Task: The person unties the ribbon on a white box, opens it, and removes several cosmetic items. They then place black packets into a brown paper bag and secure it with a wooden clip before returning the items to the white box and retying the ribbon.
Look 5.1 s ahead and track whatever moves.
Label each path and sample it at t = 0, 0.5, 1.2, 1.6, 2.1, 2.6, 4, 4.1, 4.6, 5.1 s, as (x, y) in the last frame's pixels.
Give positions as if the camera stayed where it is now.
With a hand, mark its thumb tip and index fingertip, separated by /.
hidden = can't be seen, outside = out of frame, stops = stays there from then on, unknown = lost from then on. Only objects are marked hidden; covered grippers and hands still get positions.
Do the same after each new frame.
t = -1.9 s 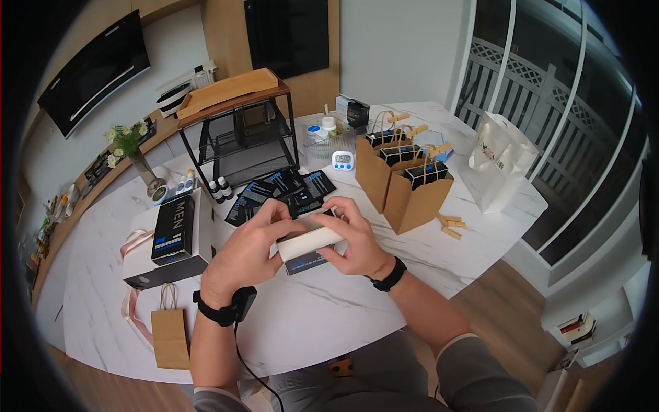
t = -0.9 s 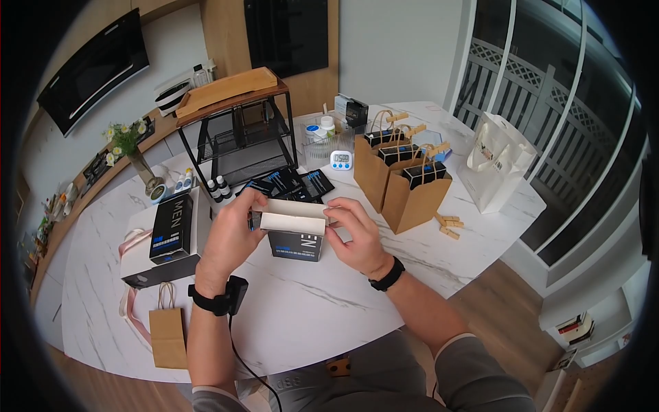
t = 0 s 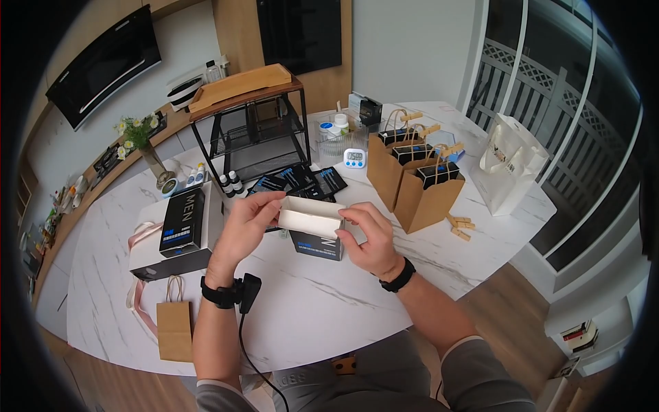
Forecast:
black MEN carton: (314, 230) (320, 227) (320, 238) (326, 247) (325, 250) (323, 247) (281, 226) (290, 225) (302, 237) (307, 235)
black MEN sachet: hidden hidden (274, 214) (274, 214) (274, 214) (274, 214) (324, 135) (328, 135) (324, 194) (304, 224)
left hand: (275, 213)/(284, 197) (294, 223)/(290, 200) (319, 271)/(333, 227) (330, 284)/(340, 210) (334, 280)/(337, 201) (337, 281)/(318, 204) (294, 256)/(273, 184) (304, 252)/(278, 185) (325, 257)/(289, 195) (323, 260)/(292, 199)
right hand: (340, 229)/(343, 214) (347, 217)/(346, 205) (354, 221)/(351, 216) (351, 228)/(347, 225) (341, 231)/(341, 204) (337, 235)/(336, 207) (346, 121)/(346, 125) (355, 117)/(352, 122) (341, 172)/(338, 176) (312, 182)/(323, 184)

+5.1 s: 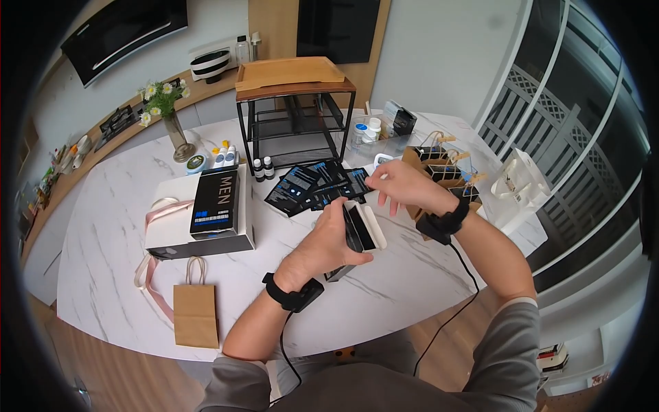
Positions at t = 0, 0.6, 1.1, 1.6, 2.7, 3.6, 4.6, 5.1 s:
black MEN carton: (356, 235) (359, 248) (348, 231) (345, 231) (354, 245) (336, 233) (347, 236) (336, 228)
black MEN sachet: (291, 190) (290, 194) (335, 167) (397, 204) hidden hidden hidden hidden
black MEN sachet: hidden hidden hidden (317, 184) (313, 190) (389, 200) hidden hidden
black MEN sachet: hidden hidden hidden hidden hidden (325, 183) (323, 185) (357, 167)
left hand: (370, 259)/(344, 200) (364, 281)/(353, 217) (356, 259)/(336, 200) (356, 258)/(333, 197) (358, 276)/(344, 210) (349, 256)/(325, 197) (350, 268)/(339, 204) (345, 254)/(326, 197)
right hand: (367, 188)/(372, 190) (314, 200)/(294, 189) (343, 162)/(345, 154) (401, 186)/(397, 183) (322, 197)/(310, 186) (396, 182)/(390, 179) (332, 204)/(320, 191) (373, 164)/(371, 156)

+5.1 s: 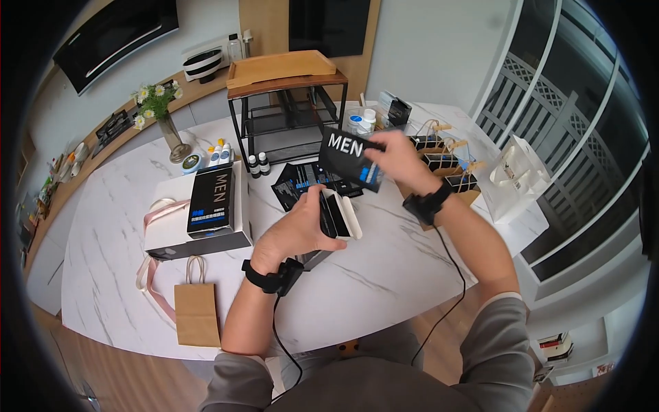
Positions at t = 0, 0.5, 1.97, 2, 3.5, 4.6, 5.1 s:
black MEN carton: (332, 220) (328, 227) (333, 221) (334, 221) (352, 238) (334, 226) (316, 225)
black MEN sachet: (351, 159) (379, 200) hidden hidden hidden hidden hidden
black MEN sachet: hidden (322, 175) (382, 165) (383, 168) hidden hidden hidden
black MEN sachet: hidden hidden hidden hidden (335, 186) (371, 213) hidden
left hand: (342, 247)/(321, 190) (347, 247)/(323, 189) (346, 246)/(320, 188) (347, 247)/(319, 187) (353, 269)/(346, 206) (347, 251)/(330, 193) (325, 253)/(306, 190)
right hand: (367, 154)/(365, 146) (387, 183)/(384, 185) (391, 149)/(383, 146) (393, 150)/(384, 147) (356, 202)/(339, 188) (345, 188)/(347, 188) (359, 215)/(335, 193)

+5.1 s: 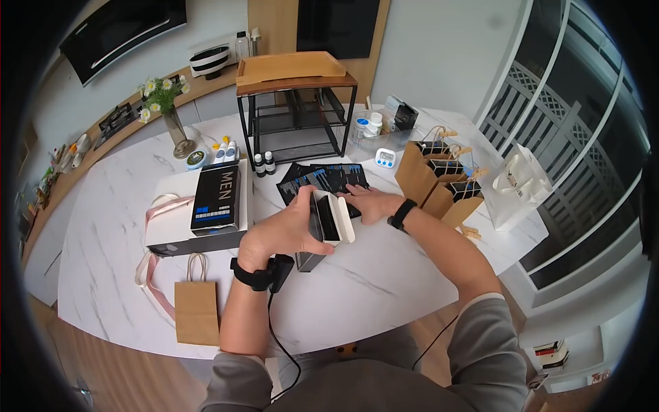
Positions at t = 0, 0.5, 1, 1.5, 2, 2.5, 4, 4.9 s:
black MEN carton: (323, 227) (334, 224) (337, 224) (352, 238) (360, 252) (354, 240) (330, 227) (339, 221)
black MEN sachet: (338, 185) (363, 176) (388, 203) (356, 233) hidden hidden hidden hidden
black MEN sachet: (298, 186) (298, 186) (298, 186) (298, 186) (307, 195) (334, 186) (359, 205) hidden
left hand: (332, 254)/(314, 190) (342, 252)/(327, 191) (350, 247)/(325, 189) (355, 270)/(347, 203) (355, 283)/(354, 224) (353, 269)/(348, 207) (349, 245)/(328, 186) (346, 254)/(326, 189)
right hand: (364, 217)/(340, 195) (374, 182)/(372, 168) (390, 190)/(386, 192) (350, 165)/(350, 181) (328, 208)/(321, 200) (354, 176)/(347, 169) (352, 160)/(342, 164) (336, 205)/(342, 181)

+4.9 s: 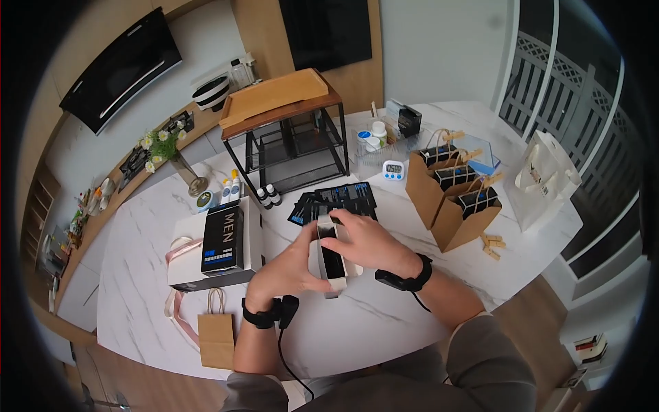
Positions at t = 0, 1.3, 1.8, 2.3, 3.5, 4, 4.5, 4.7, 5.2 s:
black MEN carton: (332, 257) (327, 259) (319, 261) (322, 260) (293, 274) (285, 264) stops
black MEN carton: (223, 238) (223, 238) (223, 238) (223, 238) (223, 238) (223, 238) (223, 238) (225, 232) (329, 205)
left hand: (338, 293)/(318, 224) (346, 285)/(329, 218) (338, 290)/(321, 217) (354, 289)/(322, 218) (315, 270)/(294, 230) (307, 256)/(277, 232) (243, 235)/(208, 214) (242, 250)/(211, 230) (336, 258)/(301, 192)
right hand: (325, 243)/(334, 214) (326, 246)/(328, 216) (326, 247)/(328, 215) (338, 249)/(337, 214) (348, 252)/(344, 230) (351, 252)/(349, 231) (352, 251)/(352, 232) (350, 245)/(350, 226) (340, 211)/(337, 198)

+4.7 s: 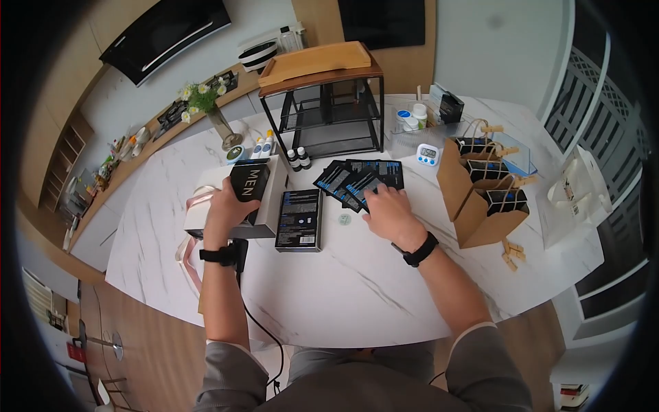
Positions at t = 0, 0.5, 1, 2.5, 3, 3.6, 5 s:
black MEN carton: (248, 185) (352, 170) (329, 187) (352, 207) (355, 213) (358, 214) (380, 250)
left hand: (261, 205)/(235, 182) (348, 226)/(325, 153) (330, 188)/(315, 157) (341, 225)/(323, 215) (346, 224)/(340, 223) (358, 247)/(366, 181) (378, 287)/(391, 210)
right hand: (369, 219)/(373, 200) (360, 177)/(361, 164) (356, 195)/(358, 165) (383, 191)/(375, 181) (382, 197)/(376, 192) (383, 199)/(379, 193) (377, 225)/(386, 199)

